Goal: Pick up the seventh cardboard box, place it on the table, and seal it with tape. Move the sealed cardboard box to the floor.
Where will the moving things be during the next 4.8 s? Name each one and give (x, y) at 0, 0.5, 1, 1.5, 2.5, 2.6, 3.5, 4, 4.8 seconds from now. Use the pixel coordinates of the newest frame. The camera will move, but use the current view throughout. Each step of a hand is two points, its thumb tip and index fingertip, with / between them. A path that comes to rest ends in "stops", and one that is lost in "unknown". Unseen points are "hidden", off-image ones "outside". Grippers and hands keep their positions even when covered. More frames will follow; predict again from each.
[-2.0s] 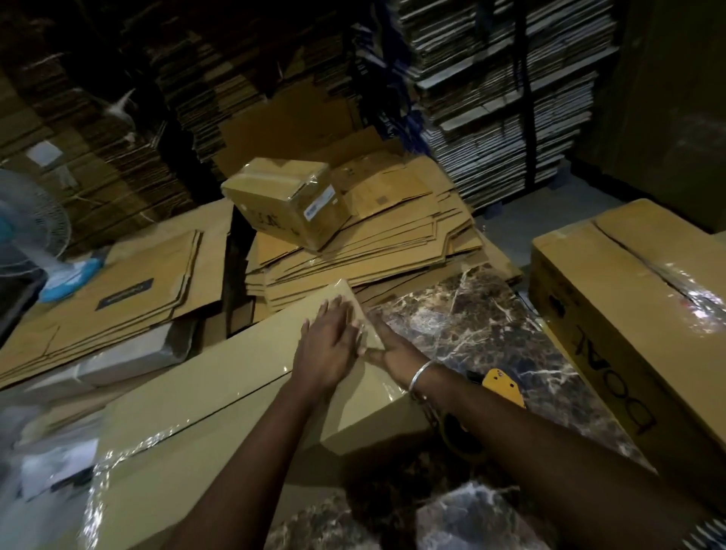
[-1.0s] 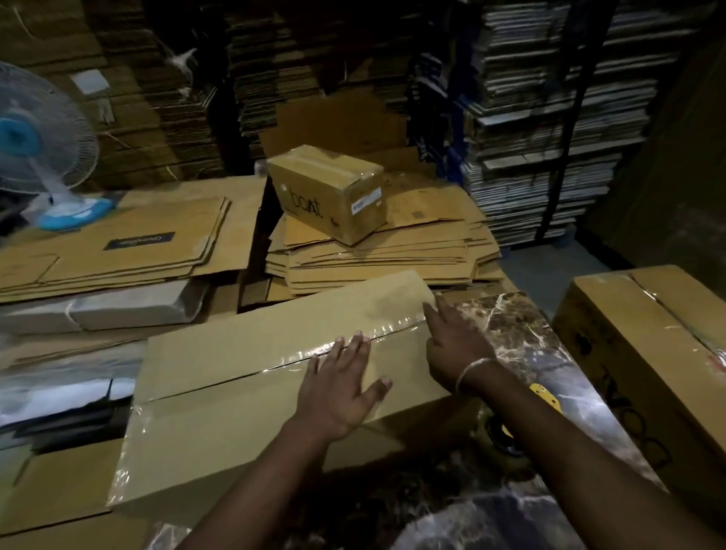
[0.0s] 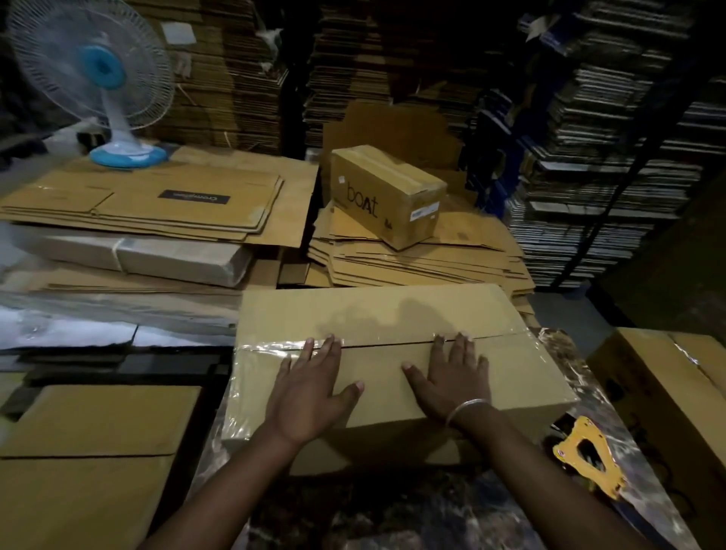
long pale tan cardboard box: (391, 363) (402, 365) (404, 361) (404, 366) (428, 370) (429, 370) (422, 392) (658, 504) outside
left hand: (359, 381)/(338, 334) (252, 382)/(235, 354) (204, 388)/(230, 366) (211, 397)/(222, 370) (345, 310)/(327, 296) (346, 314)/(328, 303) (383, 365)/(365, 354) (631, 440)/(584, 409) outside
right hand: (411, 361)/(442, 331) (402, 359)/(419, 356) (254, 451)/(279, 362) (252, 449)/(280, 364) (346, 412)/(344, 381) (362, 407)/(359, 383) (478, 417)/(492, 439) outside unknown

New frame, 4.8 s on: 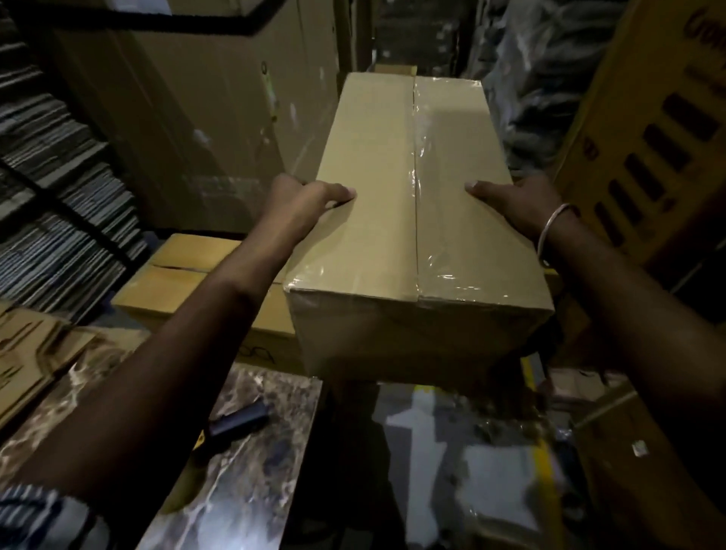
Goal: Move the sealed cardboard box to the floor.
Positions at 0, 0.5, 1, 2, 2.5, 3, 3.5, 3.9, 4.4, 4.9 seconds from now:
long pale tan cardboard box: (417, 221) (401, 165) (351, 159) (293, 223) (300, 226) (298, 222) (296, 219) (296, 219) hidden hidden
left hand: (357, 188)/(330, 195) (340, 127)/(320, 134) (309, 132)/(298, 150) (307, 217)/(288, 227) (312, 222)/(285, 232) (298, 216)/(289, 220) (244, 210)/(232, 206) (170, 303)/(155, 298) outside outside
right hand: (463, 180)/(482, 191) (418, 114)/(441, 123) (356, 115)/(369, 123) (306, 194)/(305, 191) (312, 197)/(310, 195) (312, 193)/(308, 186) (255, 206)/(255, 208) (185, 288)/(187, 293) outside outside

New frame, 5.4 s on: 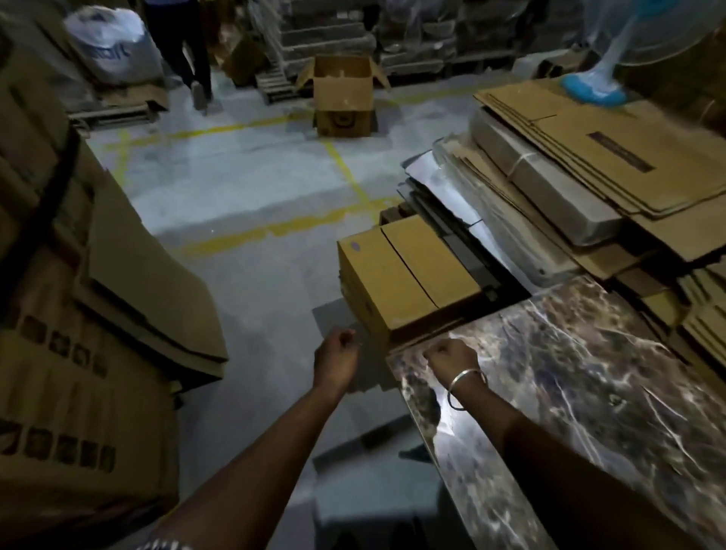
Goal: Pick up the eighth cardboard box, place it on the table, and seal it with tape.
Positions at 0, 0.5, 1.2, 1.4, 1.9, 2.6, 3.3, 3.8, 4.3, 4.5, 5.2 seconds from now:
yellow-brown cardboard box with small sticker: (405, 274) (405, 274) (398, 261) (398, 267) (394, 259) (431, 187) (621, 353) (714, 472) (678, 487) stops
left hand: (353, 340)/(355, 334) (358, 278)/(358, 277) (379, 286)/(359, 287) (380, 287)/(356, 290) (361, 269)/(348, 285) (387, 164)/(380, 174) (550, 272)/(538, 268) (634, 367)/(613, 336) (611, 388)/(597, 348) (666, 436)/(668, 386) outside
right hand: (427, 354)/(426, 363) (415, 263)/(418, 270) (436, 260)/(449, 261) (434, 267)/(459, 269) (429, 248)/(461, 246) (486, 162)/(519, 185) outside outside outside outside outside

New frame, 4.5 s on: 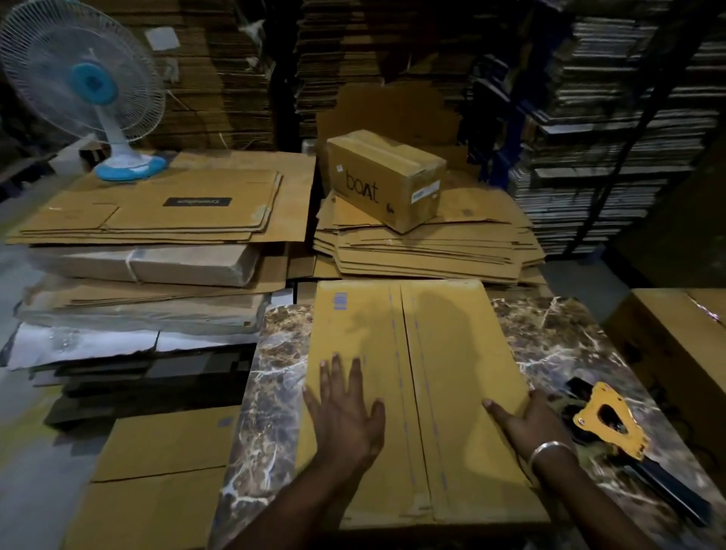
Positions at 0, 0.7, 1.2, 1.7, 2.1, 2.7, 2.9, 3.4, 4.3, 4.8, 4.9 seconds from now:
yellow and black tape dispenser: (609, 423) (612, 418) (605, 422) (578, 364) (531, 330) (456, 326) (455, 319) (458, 314) (452, 314) (435, 297) (431, 291)
left hand: (380, 395)/(354, 357) (454, 384)/(417, 355) (463, 389)/(428, 356) (462, 397)/(430, 359) (427, 359)/(432, 360) (402, 319)/(433, 352) (408, 333)/(441, 358) (412, 336)/(419, 345) (387, 327)/(387, 333) (394, 287)/(396, 291) (394, 282)/(399, 284)
right hand: (484, 396)/(520, 399) (596, 452)/(642, 442) (604, 462)/(625, 456) (565, 404)/(576, 408) (526, 362)/(524, 371) (469, 348)/(455, 384) (468, 340)/(448, 375) (470, 336)/(454, 372) (458, 344)/(448, 374) (434, 331)/(411, 345) (431, 322)/(406, 341)

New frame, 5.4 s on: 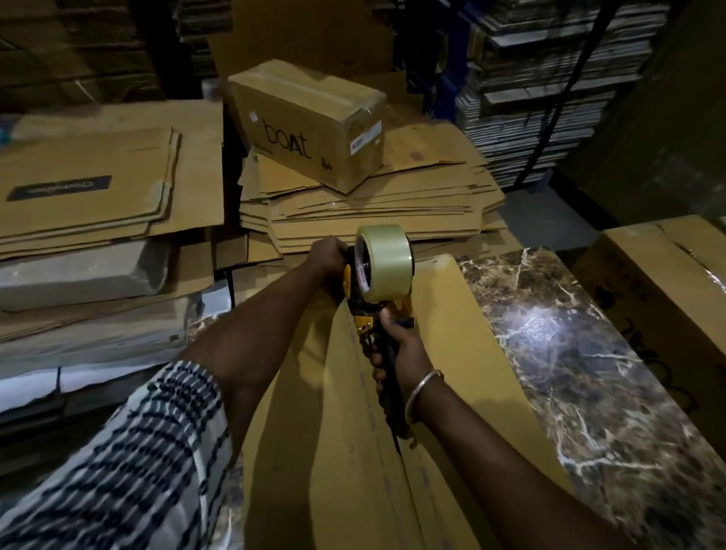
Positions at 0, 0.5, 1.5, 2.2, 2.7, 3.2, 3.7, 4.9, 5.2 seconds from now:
yellow-brown cardboard box with small sticker: (380, 403) (380, 403) (385, 420) (372, 367) (371, 367) (370, 370) (365, 372) (359, 341) (361, 342)
yellow and black tape dispenser: (380, 286) (374, 288) (392, 369) (370, 302) (388, 357) (390, 357) (403, 410) (429, 416) (431, 415)
left hand: (344, 261)/(349, 265) (338, 271)/(342, 271) (366, 333)/(382, 303) (346, 287)/(350, 262) (357, 283)/(353, 250) (363, 326)/(371, 300) (372, 335)/(376, 294) (378, 331)/(382, 299) (388, 373)/(404, 343)
right hand: (377, 310)/(375, 352) (376, 313)/(375, 355) (400, 402)/(404, 454) (377, 324)/(386, 372) (394, 389)/(404, 438) (397, 387)/(409, 442) (409, 452)/(411, 497) (441, 476)/(431, 483) (446, 478)/(426, 486)

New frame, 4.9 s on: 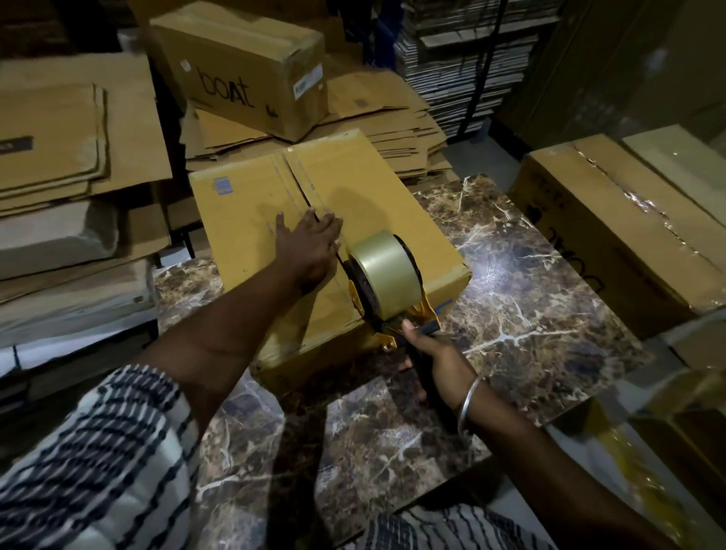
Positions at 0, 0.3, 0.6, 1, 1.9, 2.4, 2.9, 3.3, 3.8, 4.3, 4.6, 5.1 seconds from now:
yellow-brown cardboard box with small sticker: (323, 255) (325, 252) (325, 252) (325, 252) (331, 237) (333, 235) (335, 228) stops
yellow and black tape dispenser: (388, 289) (389, 286) (402, 311) (410, 331) (426, 336) (437, 342) (430, 345) (429, 336) (446, 331) (498, 304) (512, 293) (529, 263)
left hand: (339, 244)/(340, 217) (353, 279)/(364, 255) (370, 279)/(377, 245) (371, 297)/(391, 263) (388, 274)/(396, 250) (390, 274)/(400, 259) (380, 298)/(407, 282) (389, 295)/(405, 290) (391, 297)/(395, 301) (401, 294)/(401, 292) (392, 295)/(422, 271) (401, 303)/(429, 244)
right hand: (400, 320)/(396, 350) (404, 322)/(392, 348) (412, 355)/(400, 371) (417, 371)/(416, 394) (447, 373)/(429, 350) (456, 379)/(436, 375) (449, 373)/(434, 379) (449, 366)/(431, 363) (465, 365)/(443, 347) (515, 335)/(493, 345) (528, 327)/(507, 342) (558, 304)/(506, 300)

